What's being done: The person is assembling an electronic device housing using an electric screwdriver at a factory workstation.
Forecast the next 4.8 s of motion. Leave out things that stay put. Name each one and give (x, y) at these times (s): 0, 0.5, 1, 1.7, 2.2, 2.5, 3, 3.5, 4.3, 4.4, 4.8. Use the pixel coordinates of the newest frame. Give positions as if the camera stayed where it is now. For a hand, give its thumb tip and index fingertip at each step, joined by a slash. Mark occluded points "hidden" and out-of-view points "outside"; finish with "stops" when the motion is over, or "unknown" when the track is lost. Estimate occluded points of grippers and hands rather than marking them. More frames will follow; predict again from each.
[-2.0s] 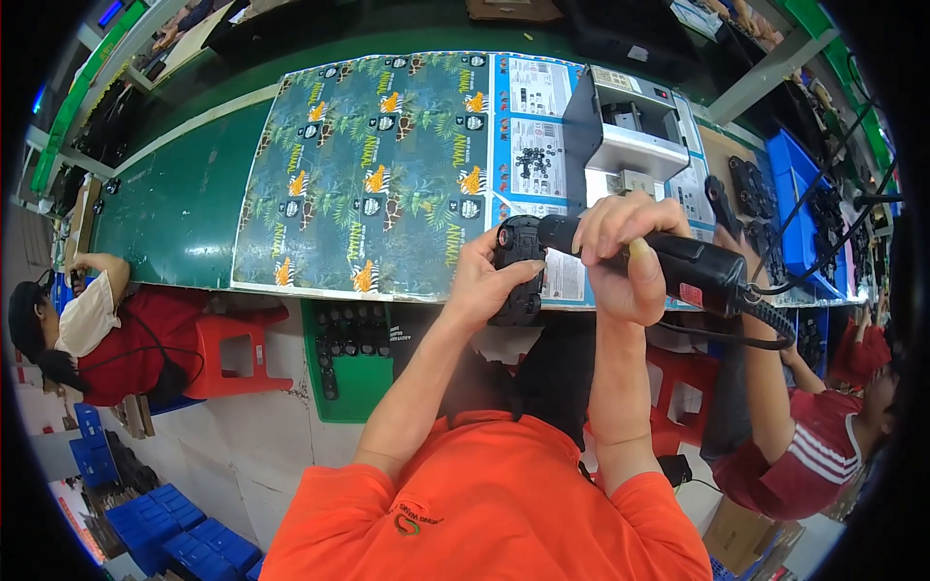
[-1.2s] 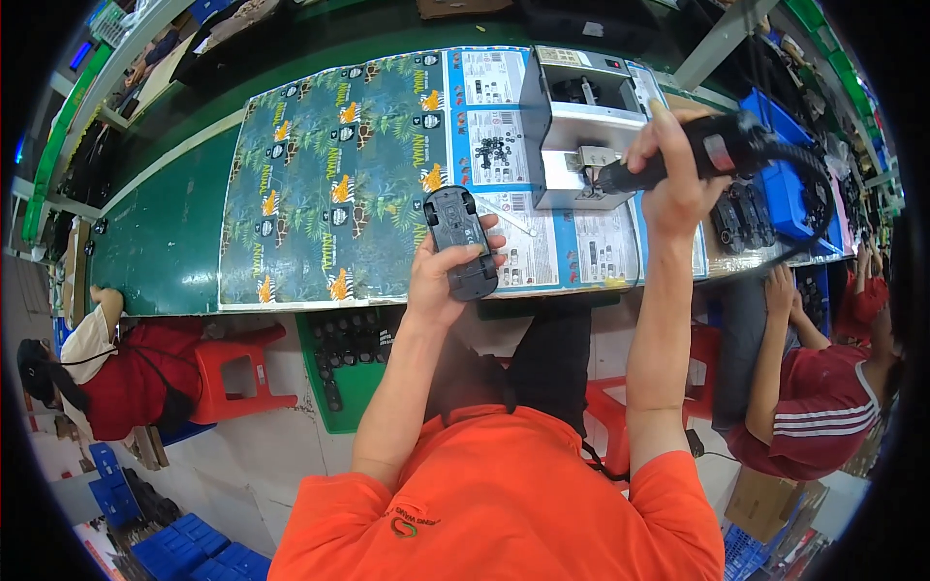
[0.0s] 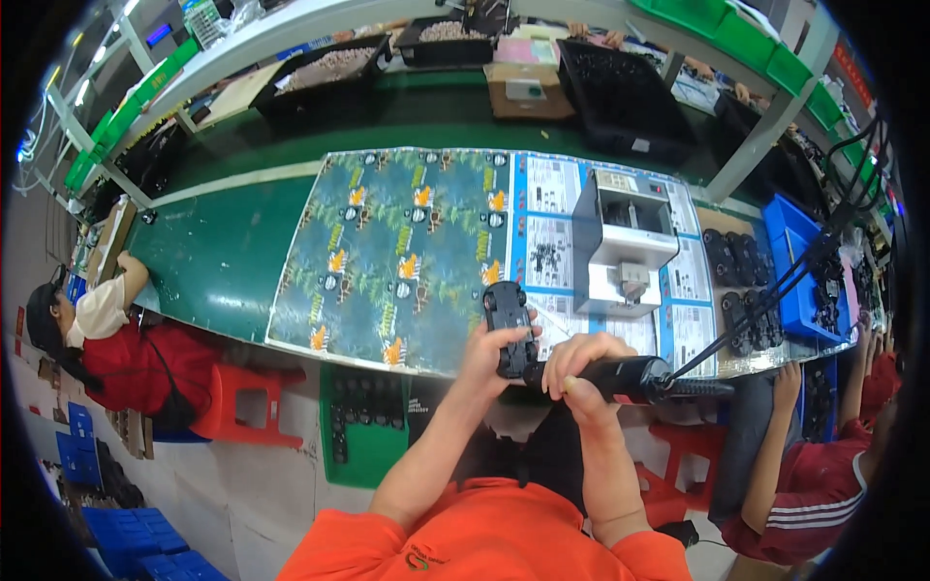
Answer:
black electric screwdriver: (603, 378) (624, 377) (697, 377) (727, 429) (725, 417) (741, 409) (701, 280) (738, 288) (667, 324) (657, 323) (634, 330)
black toy car: (510, 330) (517, 323) (335, 263) (148, 217) stops
black toy car: (718, 257) (718, 257) (718, 257) (706, 246) (709, 251) (703, 256) (525, 335) (535, 339) (535, 344) (537, 346) (533, 351)
left hand: (523, 332)/(523, 309) (516, 300)/(535, 306) (358, 298)/(350, 235) (715, 250)/(692, 233) (712, 266)/(700, 250) (711, 279)/(696, 239) (530, 318)/(533, 310) (547, 334)/(543, 315) (547, 331)/(546, 310) (551, 332)/(550, 316) (550, 339)/(551, 322)
right hand: (565, 384)/(575, 373) (591, 377)/(596, 365) (685, 367)/(685, 360) (683, 448)/(699, 422) (687, 427)/(700, 411) (733, 400)/(735, 387) (677, 247)/(679, 255) (727, 254)/(727, 254) (683, 307)/(663, 293) (650, 301)/(650, 291) (602, 310)/(607, 310)

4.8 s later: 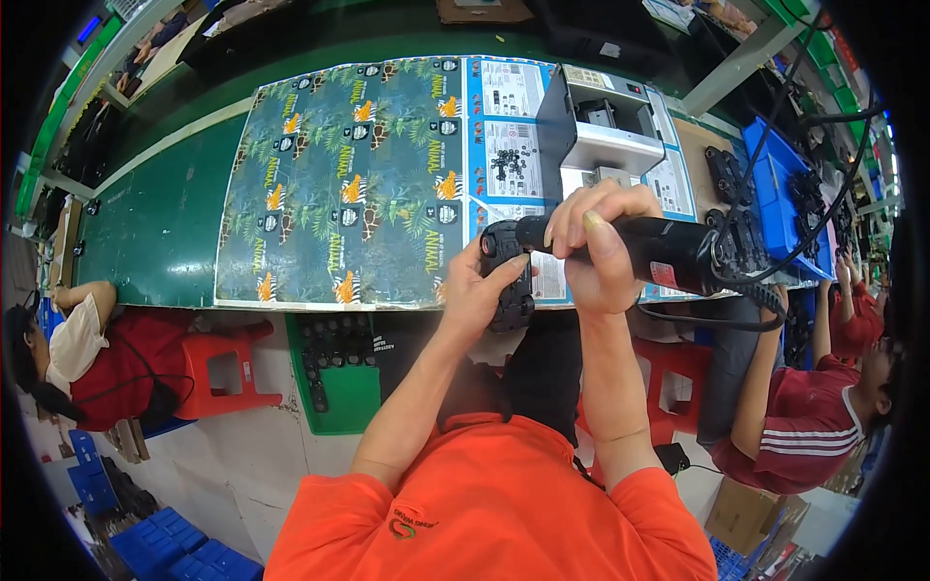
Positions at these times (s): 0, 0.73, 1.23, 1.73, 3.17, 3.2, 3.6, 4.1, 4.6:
black electric screwdriver: (632, 247) (720, 252) (677, 169) (637, 304) (621, 295) (624, 295) (658, 306) (673, 320) (715, 372)
black toy car: (506, 275) (499, 257) (515, 260) (509, 258) (436, 322) (439, 316) (321, 223) (76, 220) (76, 220)
left hand: (524, 259)/(523, 240) (489, 240)/(487, 217) (501, 258)/(495, 222) (511, 255)/(499, 220) (533, 220)/(531, 215) (540, 217)/(534, 213) (349, 251)/(342, 177) (611, 279)/(631, 262) (717, 174)/(693, 147)
right hand: (592, 222)/(596, 223) (747, 239)/(723, 217) (642, 149)/(651, 161) (626, 297)/(616, 282) (633, 276)/(618, 280) (638, 276)/(622, 280) (658, 287)/(651, 285) (618, 337)/(635, 317) (675, 384)/(689, 362)

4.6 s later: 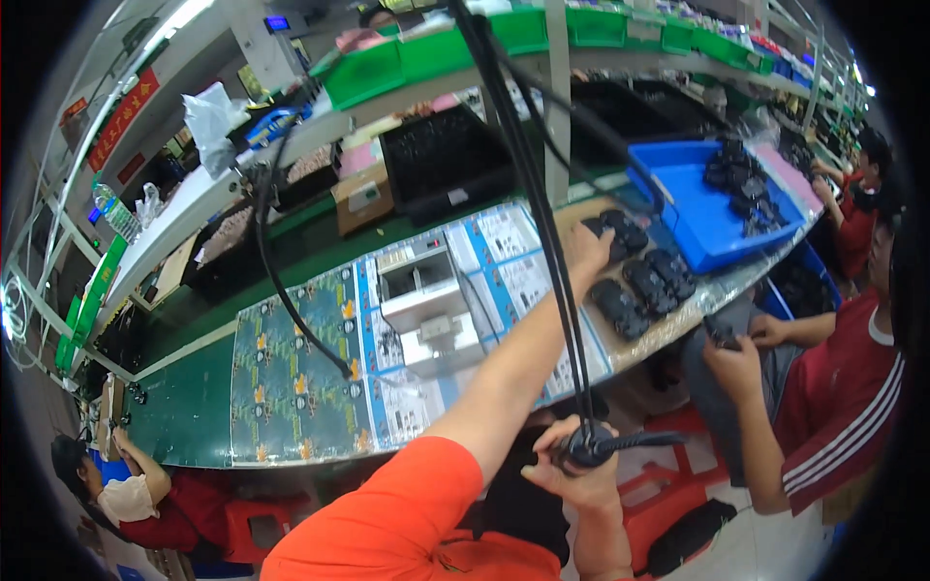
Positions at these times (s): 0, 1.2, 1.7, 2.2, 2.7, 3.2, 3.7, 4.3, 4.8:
black electric screwdriver: (584, 449) (450, 318) (439, 326) (384, 372) (377, 381) (384, 383) (398, 384) (434, 307) (397, 414)
black toy car: (599, 240) (351, 415) (356, 417) (351, 419) (346, 416) (341, 414) (331, 415) (311, 404) (299, 411)
left hand: (609, 234)/(578, 225) (366, 401)/(374, 393) (391, 405)/(389, 388) (403, 412)/(399, 391) (407, 413)/(404, 391) (410, 417)/(408, 395) (407, 416)/(405, 395) (387, 404)/(387, 378) (393, 401)/(390, 377)
right hand: (520, 474)/(541, 450) (419, 305)/(430, 297) (420, 301)/(429, 301) (371, 358)/(371, 354) (368, 372)/(372, 363) (377, 379)/(382, 375) (395, 376)/(397, 369) (401, 300)/(414, 297) (389, 409)/(390, 400)

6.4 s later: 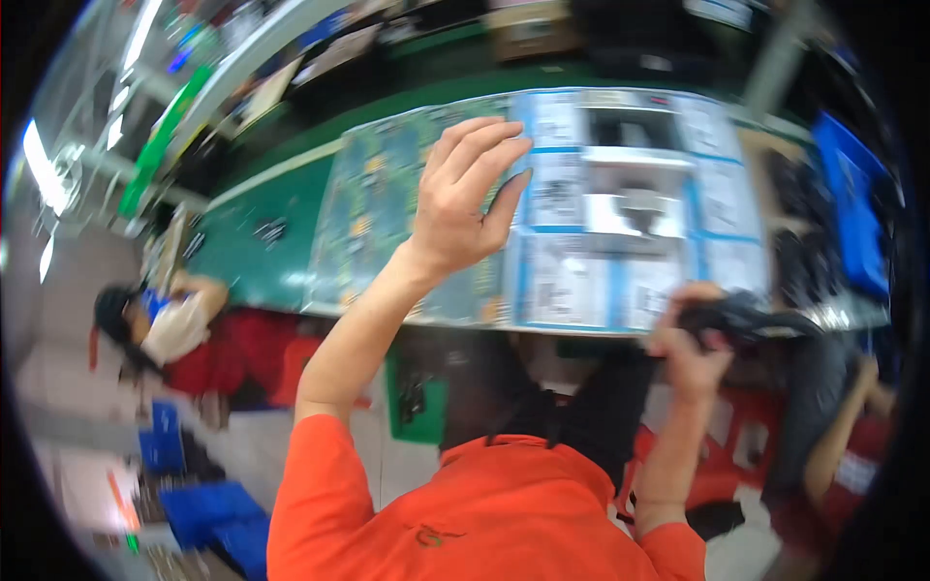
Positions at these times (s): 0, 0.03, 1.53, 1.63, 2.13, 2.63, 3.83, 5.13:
black electric screwdriver: (715, 320) (703, 316) (713, 209) (706, 197) (665, 282) (614, 296) (683, 173) (598, 338)
black toy car: (785, 183) (785, 183) (516, 305) (518, 308) (524, 310) (518, 314) (493, 287) (455, 288)
left hand: (502, 178)/(506, 149) (563, 170)/(576, 142) (526, 292)/(526, 263) (536, 297)/(534, 269) (565, 307)/(565, 273) (567, 315)/(566, 285) (529, 287)/(525, 255) (536, 279)/(534, 259)
right hand: (657, 321)/(674, 300) (642, 323)/(664, 299) (679, 169)/(690, 172) (659, 159)/(668, 173) (673, 250)/(668, 236) (579, 278)/(594, 272) (630, 149)/(647, 154) (560, 337)/(576, 326)

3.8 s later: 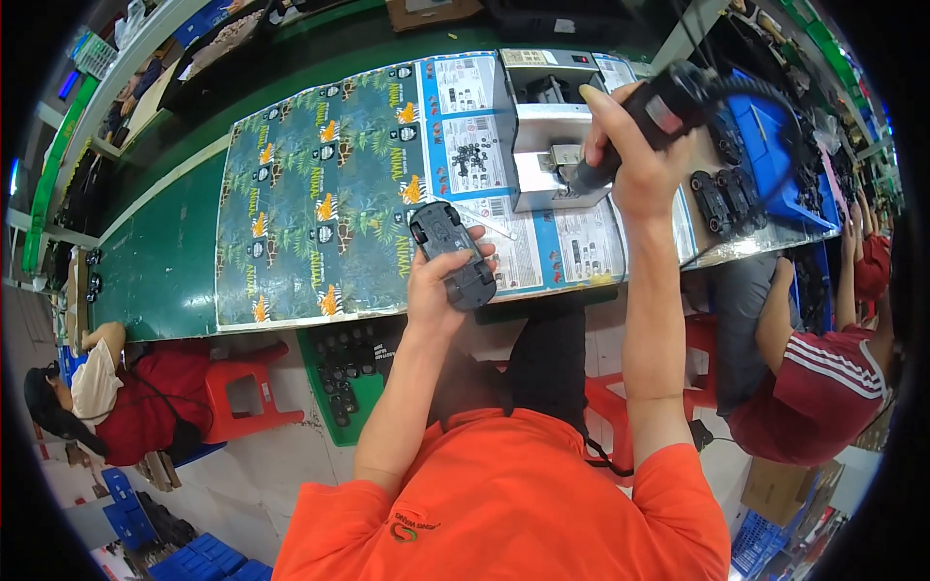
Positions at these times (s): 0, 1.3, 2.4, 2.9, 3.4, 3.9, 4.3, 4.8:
black electric screwdriver: (642, 126) (581, 294) (690, 323) (705, 342) (722, 324) (718, 209) (647, 136) (629, 217)
black toy car: (453, 256) (463, 254) (96, 253) stops
black toy car: (725, 138) (725, 138) (725, 138) (694, 95) (724, 109) (424, 228) (447, 251) (484, 264)
left hand: (466, 255)/(455, 223) (474, 246)/(466, 225) (715, 159)/(707, 139) (697, 122)/(679, 106) (728, 159)/(724, 146) (420, 222)/(432, 200) (454, 240)/(455, 222) (502, 257)/(498, 233)
right hand: (589, 103)/(604, 109) (542, 299)/(550, 285) (667, 362)/(676, 324) (702, 374)/(702, 340) (684, 347)/(693, 327) (695, 172)/(702, 162) (595, 103)/(615, 106) (650, 197)/(624, 182)

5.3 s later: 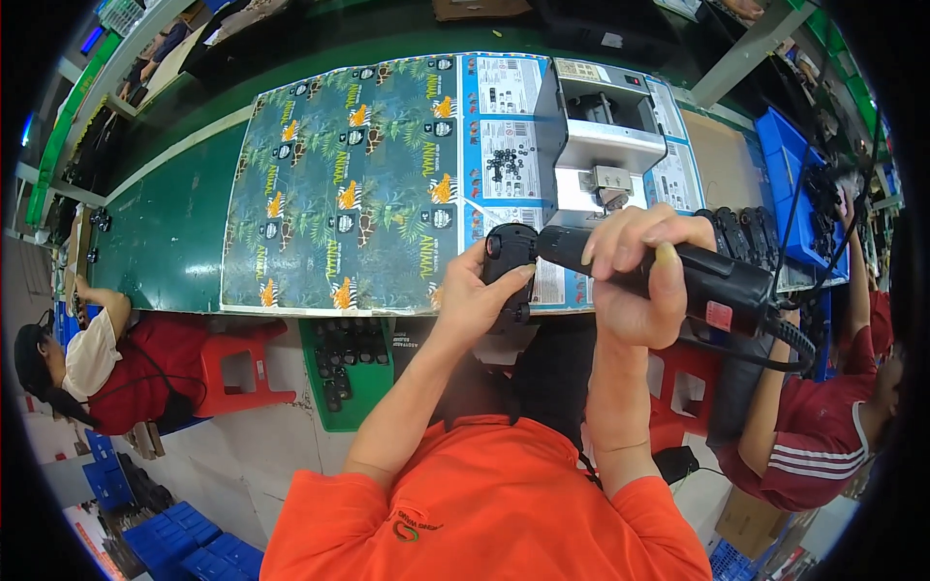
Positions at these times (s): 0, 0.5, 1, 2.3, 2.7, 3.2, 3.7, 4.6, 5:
black electric screwdriver: (661, 270) (641, 276) (704, 256) (625, 299) (644, 306) (610, 301) (686, 306) (694, 310) (758, 405)
black toy car: (510, 277) (511, 279) (497, 269) (482, 258) (484, 258) (482, 258) (489, 263) (209, 198) (209, 198)
left hand: (529, 271)/(525, 248) (531, 276)/(528, 254) (501, 249)/(495, 230) (504, 257)/(494, 229) (504, 256)/(498, 226) (490, 250)/(488, 227) (450, 216)/(488, 215) (444, 287)/(449, 264) (719, 240)/(687, 207)
right hand: (655, 255)/(660, 238) (625, 265)/(622, 254) (741, 246)/(714, 227) (608, 294)/(600, 283) (644, 316)/(630, 288) (547, 304)/(567, 291) (686, 297)/(678, 277) (681, 299)/(685, 286) (756, 424)/(751, 388)

